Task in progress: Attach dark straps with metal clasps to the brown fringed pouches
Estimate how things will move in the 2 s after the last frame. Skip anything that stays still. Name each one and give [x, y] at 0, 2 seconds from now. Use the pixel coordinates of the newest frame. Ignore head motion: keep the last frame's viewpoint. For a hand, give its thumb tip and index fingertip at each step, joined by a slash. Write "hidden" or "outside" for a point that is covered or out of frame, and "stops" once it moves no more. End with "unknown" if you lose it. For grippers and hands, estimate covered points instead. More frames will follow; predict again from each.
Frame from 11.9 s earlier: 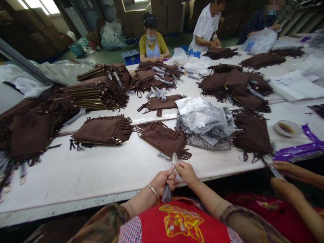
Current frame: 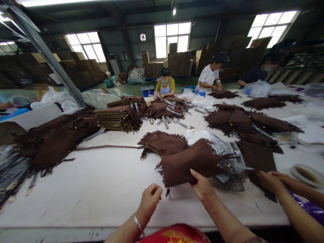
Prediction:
brown fringed pouch: [190, 164] [161, 172]
left hand: [163, 189]/[163, 194] [162, 196]/[162, 205]

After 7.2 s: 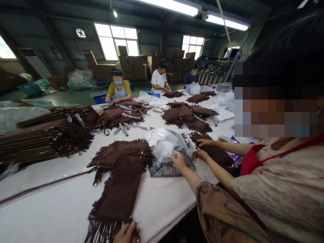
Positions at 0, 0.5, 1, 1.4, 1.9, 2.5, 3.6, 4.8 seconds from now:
small clear plastic sleeve: hidden hidden [174, 171] [158, 216] [147, 227] outside outside outside
right hand: [173, 157]/[172, 156] [174, 151]/[174, 152] [174, 171]/[175, 175] [161, 201]/[165, 208] outside outside outside outside

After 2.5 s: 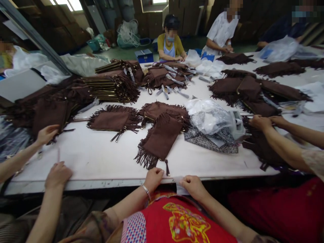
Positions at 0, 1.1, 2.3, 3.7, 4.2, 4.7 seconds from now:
small clear plastic sleeve: [180, 186] [181, 186] [179, 182] [174, 171] [173, 172] [175, 174]
right hand: [180, 181]/[185, 187] [183, 179]/[187, 185] [179, 176]/[181, 182] [173, 164]/[173, 169] [171, 166]/[169, 166] [171, 165]/[172, 167]

